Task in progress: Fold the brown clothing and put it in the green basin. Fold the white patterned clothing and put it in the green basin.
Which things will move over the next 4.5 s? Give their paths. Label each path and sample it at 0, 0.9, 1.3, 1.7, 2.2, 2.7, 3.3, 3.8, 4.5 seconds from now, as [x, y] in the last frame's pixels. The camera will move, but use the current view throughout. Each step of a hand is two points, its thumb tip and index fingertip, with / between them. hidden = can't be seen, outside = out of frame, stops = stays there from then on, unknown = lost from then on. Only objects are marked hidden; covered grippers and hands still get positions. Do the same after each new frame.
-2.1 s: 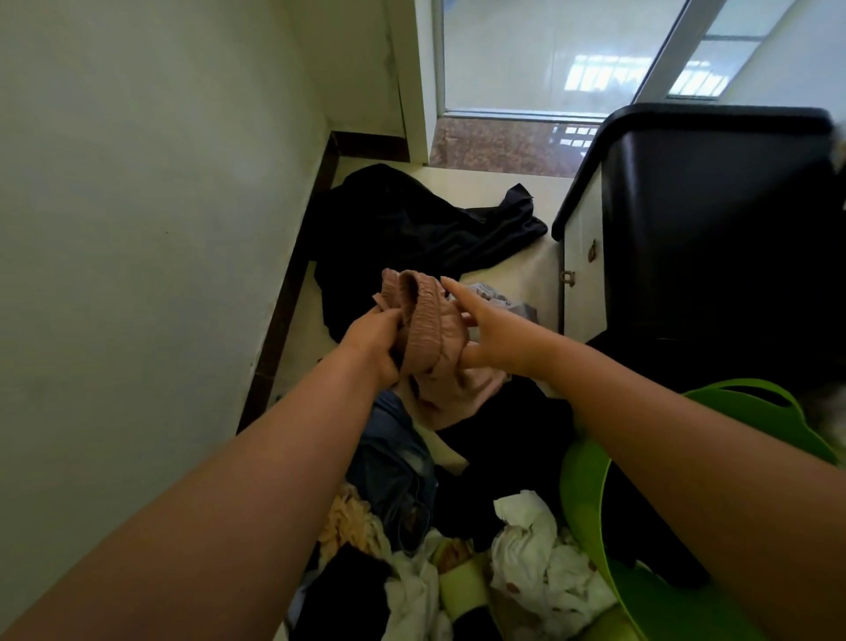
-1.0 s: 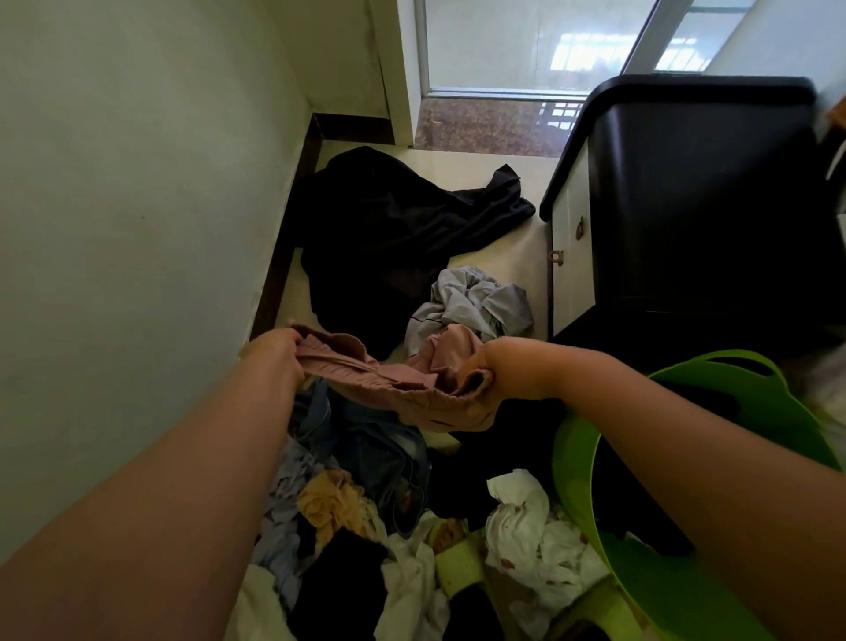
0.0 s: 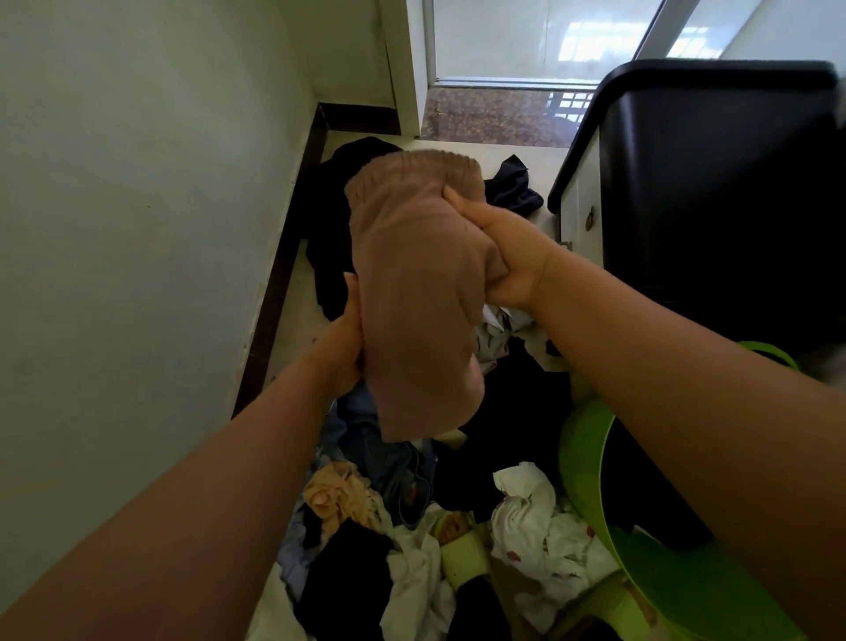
brown shorts: [416, 291] [440, 363] [454, 403] [465, 438] [583, 401] outside [839, 468] [699, 500] [699, 500]
white strawberry-print garment: [545, 542] [545, 542] [545, 542] [545, 542] [545, 542] [545, 542] [545, 542] [545, 542] [527, 517]
left hand: [364, 279]/[400, 309] [444, 254]/[456, 272] unknown
right hand: [442, 193]/[410, 215] [480, 332]/[487, 329] unknown

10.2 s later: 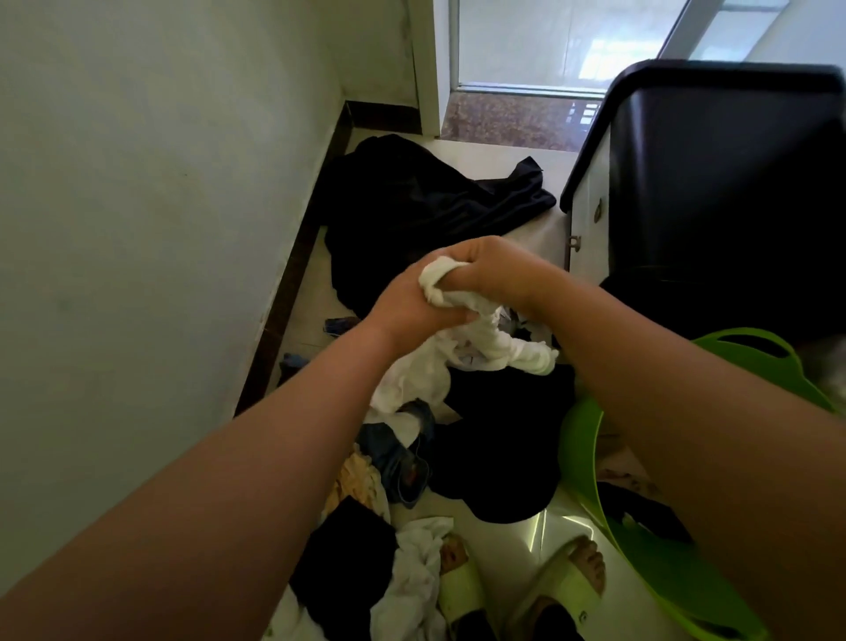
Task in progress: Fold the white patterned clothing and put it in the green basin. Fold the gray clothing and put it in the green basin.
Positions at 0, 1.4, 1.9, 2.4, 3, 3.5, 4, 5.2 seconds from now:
white strawberry-print garment: [456, 341] [443, 292] [445, 306] [449, 341] [462, 309] [453, 265] [469, 320] [696, 455]
left hand: [471, 313]/[450, 258] [420, 230]/[424, 239] [455, 300]/[438, 286] [393, 300]/[394, 318] [422, 304]/[417, 282] [454, 316]/[433, 306] [457, 302]/[461, 293] [674, 410]/[644, 404]
right hand: [434, 277]/[433, 280] [490, 291]/[516, 241] [444, 206]/[429, 230] [520, 229]/[504, 249] [468, 271]/[464, 259] [485, 198]/[449, 198] [489, 364]/[525, 299] [765, 396]/[748, 382]

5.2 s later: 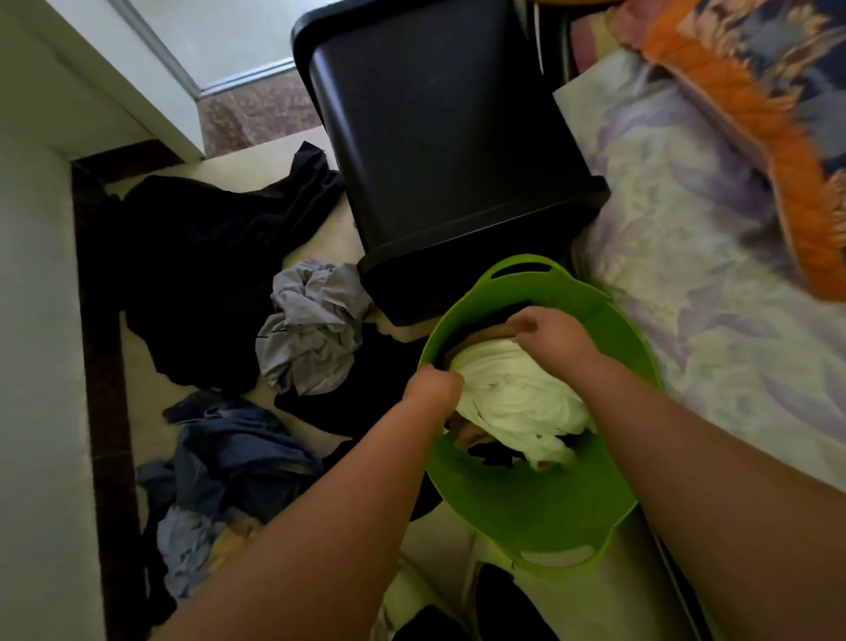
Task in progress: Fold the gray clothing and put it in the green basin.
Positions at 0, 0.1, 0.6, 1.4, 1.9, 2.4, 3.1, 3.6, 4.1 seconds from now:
white strawberry-print garment: [518, 394] [496, 386] stops
gray shirt: [312, 324] [312, 324] [312, 324] [302, 324] [238, 343] [171, 355] [95, 269] [94, 166] [64, 239]
left hand: [455, 382]/[439, 381] [444, 371]/[431, 370] [330, 375]/[331, 371] [271, 376]/[275, 374] [213, 329]/[238, 336] [102, 335]/[100, 328] outside unknown
right hand: [521, 331]/[509, 320] [493, 331]/[477, 326] [356, 348]/[342, 352] [319, 340]/[332, 332] [197, 376]/[184, 380] [248, 350]/[259, 295] [125, 158]/[147, 161] outside/[98, 268] [103, 190]/[96, 199]

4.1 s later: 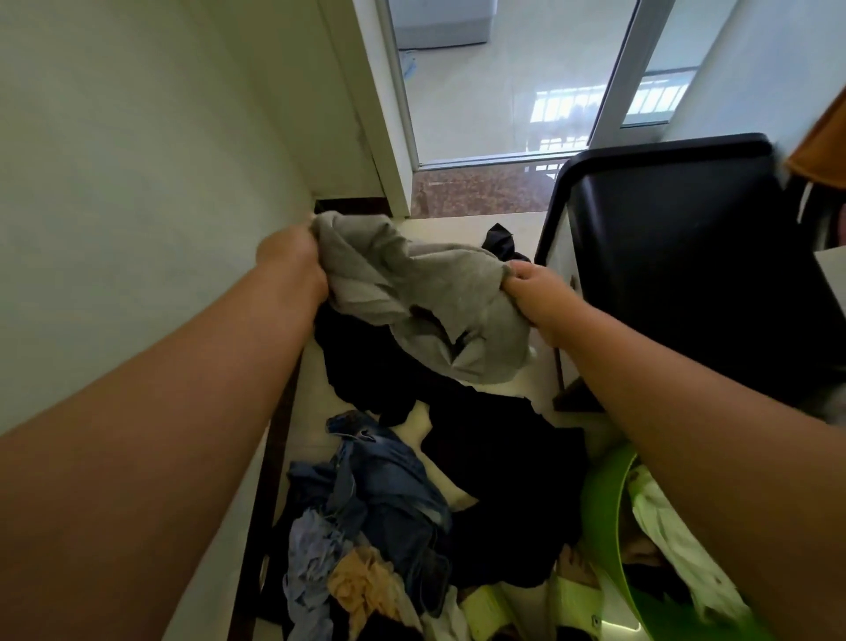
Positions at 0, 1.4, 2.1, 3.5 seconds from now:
gray shirt: [423, 293] [441, 304] [426, 349] [418, 272]
left hand: [314, 222]/[317, 230] [390, 241]/[402, 247] [344, 338]/[342, 342] [385, 234]/[397, 230]
right hand: [496, 276]/[481, 279] [521, 283]/[506, 277] [511, 303]/[502, 304] [480, 329]/[471, 323]

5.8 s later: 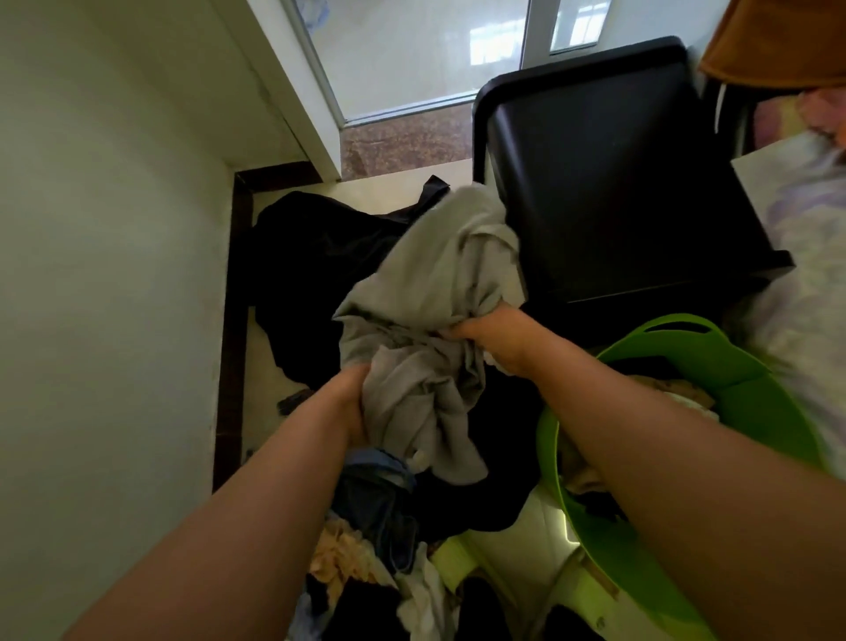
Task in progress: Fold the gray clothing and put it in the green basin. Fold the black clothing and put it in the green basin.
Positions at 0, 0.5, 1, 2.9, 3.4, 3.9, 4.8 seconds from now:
gray shirt: [426, 330] [558, 372] [626, 448] hidden [666, 535] stops
black garment: [476, 496] [476, 496] [476, 496] [426, 417] [461, 365] [517, 282] [636, 430]
right hand: [437, 328]/[435, 304] [625, 376]/[631, 379] [684, 495]/[674, 450] [430, 371]/[419, 381] unknown

